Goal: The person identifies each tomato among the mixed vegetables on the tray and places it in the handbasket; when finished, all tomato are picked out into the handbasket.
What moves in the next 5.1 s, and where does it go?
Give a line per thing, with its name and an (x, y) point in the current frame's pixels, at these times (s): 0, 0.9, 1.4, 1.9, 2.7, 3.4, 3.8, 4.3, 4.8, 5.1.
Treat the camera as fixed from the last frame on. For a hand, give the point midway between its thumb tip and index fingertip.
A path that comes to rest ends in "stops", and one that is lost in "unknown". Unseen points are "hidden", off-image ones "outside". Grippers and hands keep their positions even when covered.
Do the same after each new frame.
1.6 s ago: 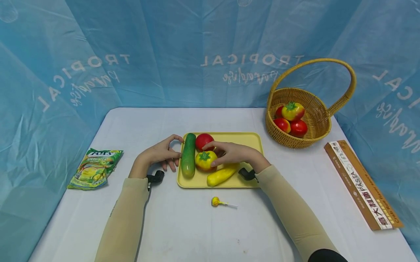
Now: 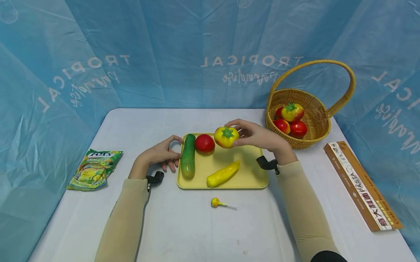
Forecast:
yellow-red tomato with green stem: (226, 137) (273, 114) (281, 112) (284, 112) (283, 111) (278, 112) stops
right hand: (224, 135) (271, 112) (278, 110) (281, 109) (281, 110) (283, 104) (271, 103) (233, 114) (211, 129) (207, 133)

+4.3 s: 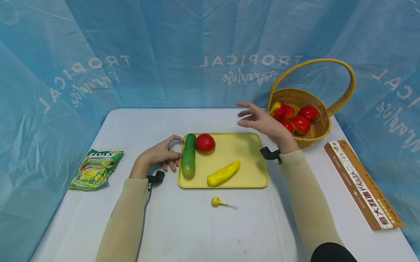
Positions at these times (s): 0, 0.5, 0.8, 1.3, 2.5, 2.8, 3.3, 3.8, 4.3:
red tomato: (205, 143) (205, 143) (205, 143) (205, 143) (205, 143) (205, 143) (206, 142) (211, 136) (226, 132)
right hand: (233, 114) (211, 128) (207, 133) (204, 137) (201, 141) (202, 141) (202, 140) (208, 135) (224, 130)

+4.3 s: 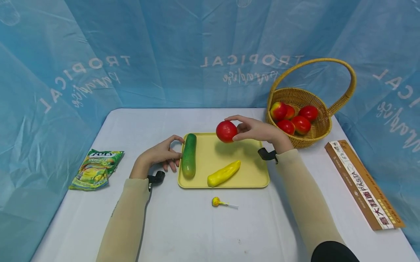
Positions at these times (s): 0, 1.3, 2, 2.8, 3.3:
red tomato: (226, 132) (285, 108) (298, 105) (298, 107) (302, 105)
right hand: (224, 130) (284, 106) (296, 103) (297, 106) (299, 105)

